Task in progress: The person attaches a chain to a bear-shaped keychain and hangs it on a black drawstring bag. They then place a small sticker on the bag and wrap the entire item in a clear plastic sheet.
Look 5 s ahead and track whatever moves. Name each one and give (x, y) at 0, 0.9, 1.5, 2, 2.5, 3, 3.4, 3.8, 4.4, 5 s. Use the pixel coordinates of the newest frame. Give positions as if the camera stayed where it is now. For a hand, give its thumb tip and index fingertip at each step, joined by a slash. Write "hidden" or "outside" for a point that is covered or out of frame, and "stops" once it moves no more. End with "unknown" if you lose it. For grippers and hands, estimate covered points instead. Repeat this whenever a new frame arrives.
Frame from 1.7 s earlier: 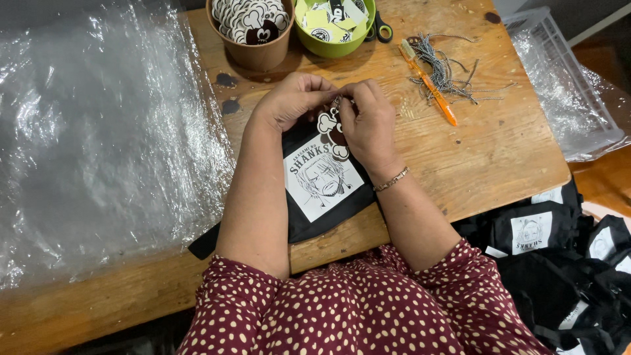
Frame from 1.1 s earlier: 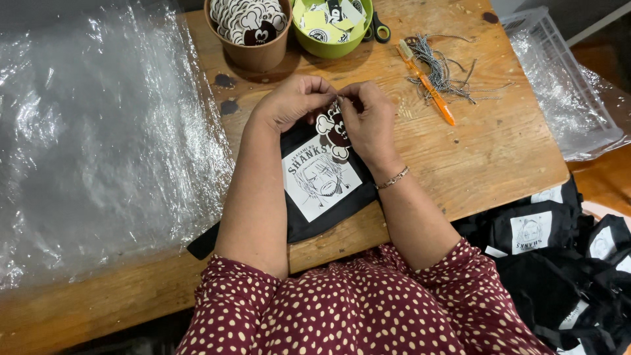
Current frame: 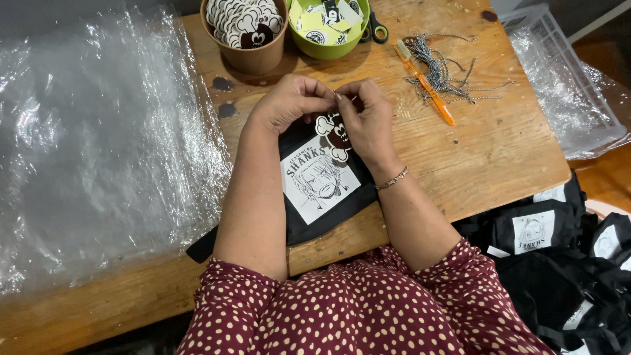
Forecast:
right hand: (340, 95)/(337, 93) (333, 103)/(335, 94) (336, 104)/(337, 99) (336, 100)/(336, 97) (340, 96)/(341, 92) (320, 128)/(342, 104) (346, 114)/(338, 108) (355, 112)/(338, 114) (319, 121)/(332, 92) (306, 127)/(330, 98)

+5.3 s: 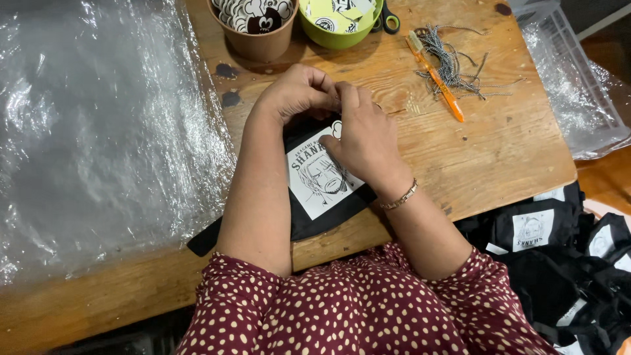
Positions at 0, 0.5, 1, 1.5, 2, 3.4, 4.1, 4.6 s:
left hand: (345, 107)/(340, 96) (334, 107)/(334, 99) (343, 107)/(337, 97) (340, 92)/(334, 81) (347, 115)/(341, 101) (336, 95)/(330, 92) (345, 102)/(338, 96) (346, 109)/(343, 97)
right hand: (325, 143)/(340, 91) (333, 91)/(340, 74) (340, 112)/(339, 96) (339, 102)/(338, 98) (339, 99)/(338, 98) (343, 94)/(349, 88) (335, 109)/(332, 103) (345, 94)/(343, 93)

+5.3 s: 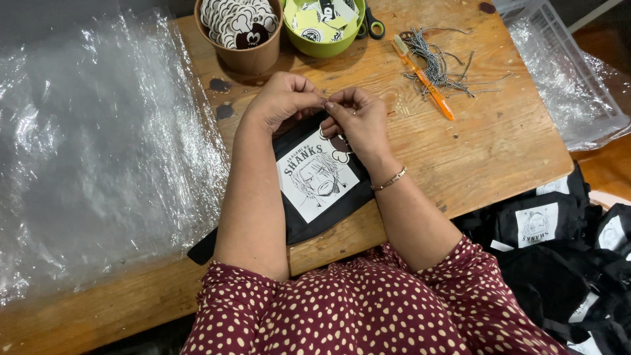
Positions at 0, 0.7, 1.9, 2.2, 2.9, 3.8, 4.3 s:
left hand: (326, 103)/(321, 100) (328, 96)/(323, 95) (336, 115)/(331, 106) (337, 114)/(333, 96) (333, 104)/(333, 103) (329, 101)/(326, 104) (319, 94)/(318, 104)
right hand: (327, 103)/(330, 101) (328, 106)/(325, 101) (332, 107)/(333, 102) (334, 107)/(331, 99) (335, 109)/(327, 108) (341, 125)/(337, 120) (344, 135)/(351, 107)

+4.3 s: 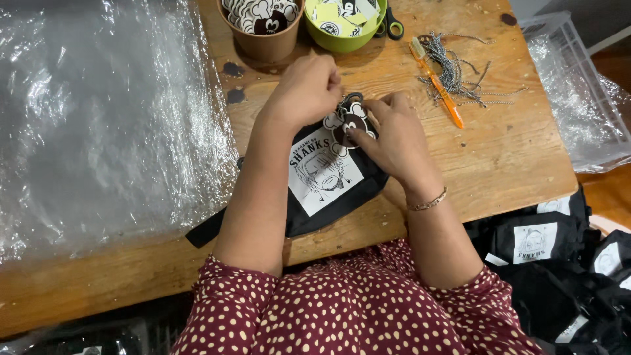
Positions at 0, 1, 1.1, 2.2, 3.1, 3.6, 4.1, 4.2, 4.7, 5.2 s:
black pouch with white Shanks print: (323, 170) (332, 154) (331, 153) (334, 156) (345, 152) (343, 156) (339, 164) (338, 165) (331, 165) (330, 158)
brown and white skull-and-bones keychain tag: (351, 129) (373, 130) (371, 124) (384, 149) (403, 162) (399, 162) (391, 171) (391, 171) (388, 174) (385, 174)
left hand: (332, 89)/(330, 99) (373, 177)/(334, 120) (368, 176)/(327, 119) (307, 115)/(290, 128) (278, 87)/(280, 101) (291, 107)/(274, 104) (291, 95)/(281, 101) (289, 94)/(281, 103) (280, 79)/(279, 102) (304, 104)/(300, 95)
right hand: (352, 132)/(362, 105) (377, 148)/(368, 120) (353, 152)/(348, 118) (345, 117)/(340, 104) (357, 112)/(353, 106) (349, 122)/(348, 117) (329, 134)/(319, 91) (325, 135)/(312, 99) (326, 130)/(329, 111) (328, 111)/(334, 100)

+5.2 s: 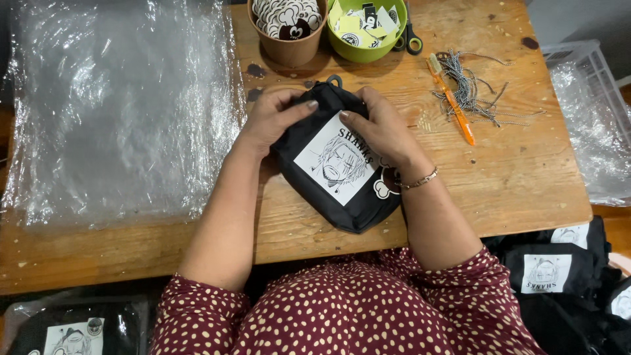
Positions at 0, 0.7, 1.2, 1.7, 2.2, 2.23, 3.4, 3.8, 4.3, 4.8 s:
brown and white skull-and-bones keychain tag: (391, 180) (388, 179) (390, 175) (402, 167) (399, 172) (399, 172) (393, 163) (385, 165) stops
left hand: (319, 105)/(316, 98) (335, 106)/(323, 92) (351, 132)/(339, 107) (344, 140)/(338, 105) (339, 136)/(339, 105) (339, 136)/(338, 105) (336, 134)/(324, 101) stops
right hand: (342, 115)/(349, 105) (343, 129)/(354, 101) (344, 127)/(347, 98) (347, 138)/(348, 118) (339, 166)/(345, 133) (339, 166)/(345, 133) (357, 191)/(356, 163) (369, 188)/(373, 168) (365, 185)/(364, 168) (324, 214)/(337, 181)

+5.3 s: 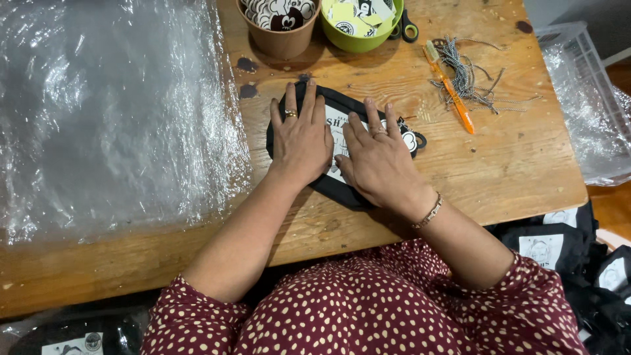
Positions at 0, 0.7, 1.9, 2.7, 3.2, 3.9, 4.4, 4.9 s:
small round black and white sticker: hidden hidden hidden (357, 8) (365, 7) (367, 44) (349, 114) (338, 107)
left hand: (328, 129)/(320, 99) (335, 110)/(331, 110) (338, 40)/(344, 33) (348, 30)/(354, 18) outside/(363, 16) (360, 12)/(362, 35) (342, 113)/(346, 114) (328, 104)/(330, 98)
right hand: (334, 157)/(345, 126) (385, 48)/(382, 34) (367, 16)/(371, 20) (369, 3)/(371, 2) outside (375, 41)/(378, 35) (352, 105)/(346, 100) (346, 102)/(347, 96)

